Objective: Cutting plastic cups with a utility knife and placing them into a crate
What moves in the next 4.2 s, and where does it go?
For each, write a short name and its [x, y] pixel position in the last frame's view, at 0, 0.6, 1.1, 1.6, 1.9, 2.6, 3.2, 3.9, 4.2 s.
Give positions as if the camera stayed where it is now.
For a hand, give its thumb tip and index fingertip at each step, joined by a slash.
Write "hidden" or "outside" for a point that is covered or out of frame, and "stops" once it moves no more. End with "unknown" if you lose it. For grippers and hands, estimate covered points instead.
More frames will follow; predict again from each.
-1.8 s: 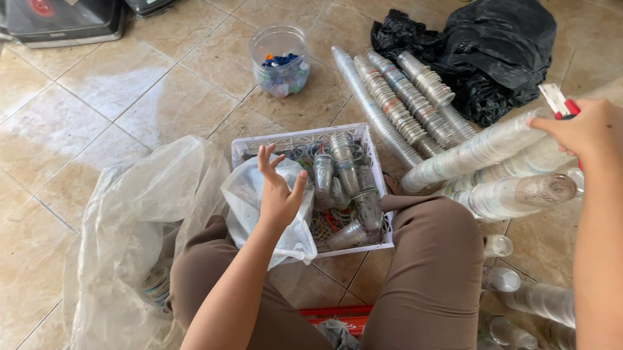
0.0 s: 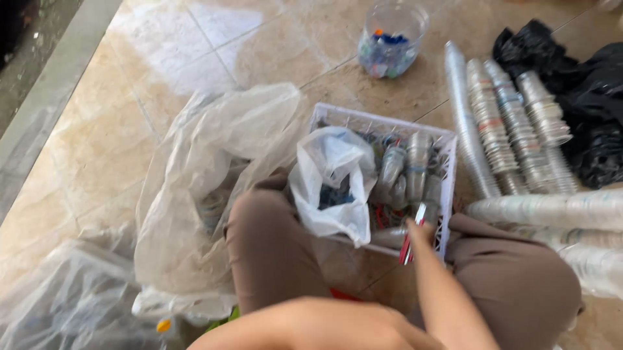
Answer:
red utility knife: [412, 236] [411, 246] [399, 235] [426, 191] [447, 191] [447, 199] [451, 188] [448, 194] [438, 186]
short stack of clear plastic cups: [389, 236] [389, 236] [388, 232] [402, 206] [412, 195] [413, 198] [419, 192] [400, 201] [404, 218]
left hand: outside [371, 193]/[361, 176] [372, 345]/[366, 341] [395, 272]/[381, 254] [426, 215]/[412, 173] [431, 215]/[411, 186] [436, 205]/[416, 186] [417, 176]/[418, 168] [411, 197]/[430, 182]
right hand: [409, 220]/[414, 224] [403, 245]/[406, 247] [392, 239]/[393, 240] [417, 197]/[421, 206] [423, 202]/[427, 202] [428, 213]/[427, 205] [434, 197]/[437, 200] [459, 177]/[451, 173] [448, 174]/[433, 173]

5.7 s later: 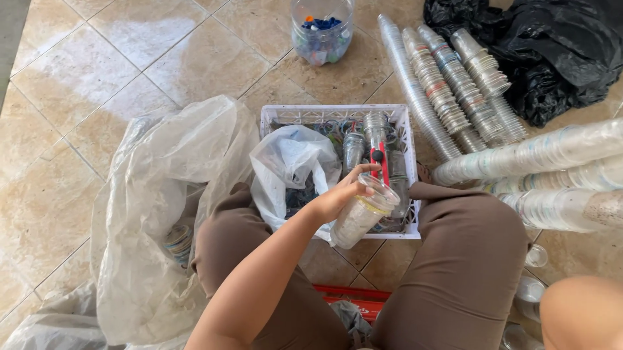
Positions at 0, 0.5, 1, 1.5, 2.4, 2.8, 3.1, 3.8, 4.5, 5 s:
red utility knife: [378, 158] [381, 159] [379, 154] [378, 150] [383, 150] [384, 151] [459, 123] [431, 143] [399, 150] [413, 145]
short stack of clear plastic cups: [362, 212] [363, 211] [353, 226] [374, 199] [361, 177] [364, 177] [351, 186] [352, 192] [353, 215] [353, 215]
single clear plastic cup: hidden hidden hidden hidden [361, 174] [364, 175] [406, 140] [389, 139] [357, 147] [371, 150]
left hand: [369, 190]/[379, 167] [369, 191]/[379, 166] [367, 199]/[377, 166] [386, 211]/[372, 152] [374, 199]/[361, 161] [376, 199]/[363, 162] [359, 203]/[353, 173] [371, 184]/[354, 158] [370, 169]/[346, 140] [372, 176]/[342, 128]

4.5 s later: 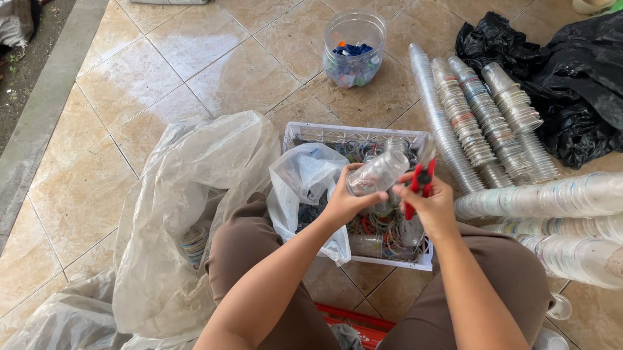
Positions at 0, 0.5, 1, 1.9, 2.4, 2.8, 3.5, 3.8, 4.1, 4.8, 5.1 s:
red utility knife: [422, 180] [436, 176] [439, 173] [424, 180] [424, 176] [425, 176] [431, 174] [433, 174] [432, 175] [430, 177] [426, 178]
single clear plastic cup: [378, 173] [392, 178] [412, 178] [376, 183] [382, 176] [384, 175] [388, 171] [391, 171] [391, 172] [388, 178] [385, 181]
left hand: [389, 197]/[367, 165] [390, 204]/[364, 154] [353, 187]/[335, 138] [381, 199]/[372, 153] [386, 199]/[365, 152] [361, 175]/[364, 168] [356, 172]/[361, 183] [362, 178]/[349, 149] [353, 177]/[360, 169] stops
right hand: [397, 187]/[403, 178] [422, 172]/[418, 172] [447, 170]/[411, 169] [397, 189]/[398, 182] [403, 182]/[405, 181] [405, 181]/[406, 182] [409, 178]/[412, 178] [414, 178]/[416, 179] [413, 179]/[415, 180] [410, 181]/[413, 181] [406, 184]/[408, 184]

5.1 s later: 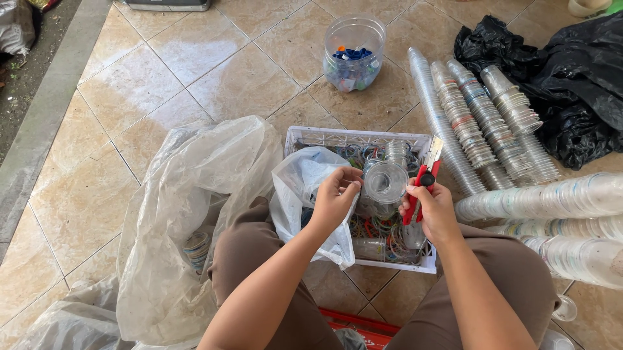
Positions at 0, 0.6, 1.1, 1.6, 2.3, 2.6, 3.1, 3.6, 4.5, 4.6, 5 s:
red utility knife: [425, 180] [422, 181] [419, 181] [419, 178] [386, 179] [387, 181] [387, 181] [382, 182] [386, 191] [383, 191] [381, 188]
single clear plastic cup: [385, 183] [382, 182] [381, 182] [379, 174] [341, 144] [343, 142] [341, 145] [342, 144] [345, 149] stops
left hand: [355, 184]/[362, 174] [360, 183]/[362, 175] [363, 187]/[364, 169] [362, 187]/[363, 161] [340, 168]/[341, 147] [340, 168]/[341, 146] [342, 169]/[343, 147] [335, 166]/[341, 145] stops
right hand: [406, 186]/[407, 186] [403, 188]/[406, 187] [401, 186]/[404, 186] [407, 180]/[403, 182] [382, 189]/[395, 170] [382, 191]/[393, 170] [381, 191]/[394, 168] [376, 190]/[393, 170] [381, 199]/[394, 179] [377, 200]/[390, 181] [376, 197]/[389, 179]

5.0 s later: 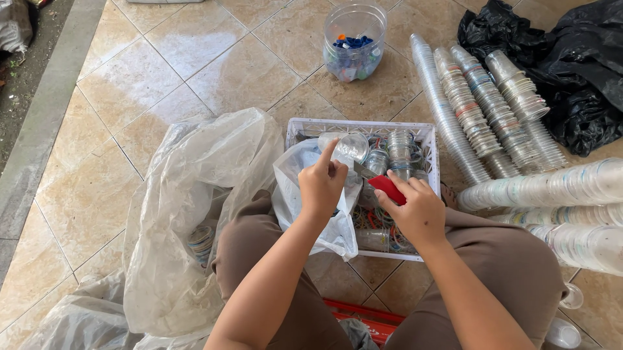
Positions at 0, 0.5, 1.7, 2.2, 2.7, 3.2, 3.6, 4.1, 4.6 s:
red utility knife: [383, 184] [381, 185] [386, 186] [428, 167] [416, 173] [409, 177] [419, 172] [403, 180] [402, 181]
single clear plastic cup: [344, 147] [348, 151] [347, 153] [363, 164] [382, 196] [384, 199] [366, 168] [370, 173] [370, 175]
left hand: [333, 163]/[337, 140] [336, 166]/[341, 142] [333, 165]/[337, 140] [346, 175]/[347, 150] [364, 199]/[375, 179] [367, 199]/[377, 180] [351, 177]/[350, 155] [355, 181]/[358, 155] [355, 183]/[358, 158]
right hand: [378, 193]/[391, 174] [375, 191]/[391, 174] [382, 192]/[395, 176] [415, 171]/[410, 168] [392, 194]/[398, 176] [396, 184]/[396, 181] [409, 174]/[420, 167] [398, 186]/[412, 169] [395, 188]/[409, 171]

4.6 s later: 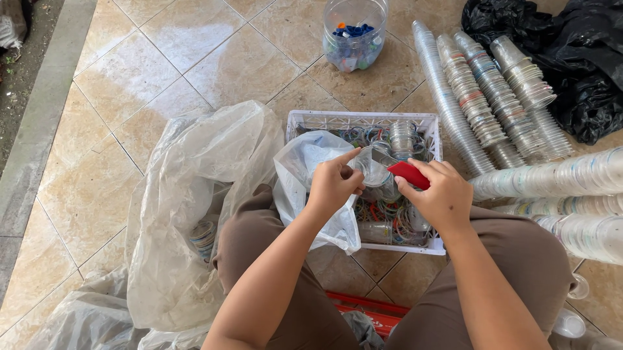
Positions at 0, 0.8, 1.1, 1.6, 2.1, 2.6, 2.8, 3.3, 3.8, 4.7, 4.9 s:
red utility knife: [404, 171] [403, 171] [397, 173] [400, 176] [400, 187] [394, 197] [397, 197] [393, 200] [389, 199] stops
single clear plastic cup: [371, 166] [369, 164] [363, 164] [353, 163] [357, 184] [356, 195] [354, 199] [358, 204] [358, 202] [357, 207] [355, 208]
left hand: [355, 174]/[358, 149] [352, 172]/[357, 148] [340, 168]/[349, 144] [345, 171]/[358, 150] [346, 184]/[357, 168] [345, 192]/[356, 177] [342, 191]/[354, 180] [346, 195]/[360, 187] [347, 194]/[354, 184] [347, 200]/[355, 188] [347, 202]/[354, 192]
right hand: [396, 179]/[411, 161] [390, 177]/[409, 163] [399, 178]/[398, 174] [393, 181]/[407, 168] [396, 196]/[408, 180] [390, 201]/[400, 188] [394, 201]/[404, 188] [390, 203]/[398, 191] stops

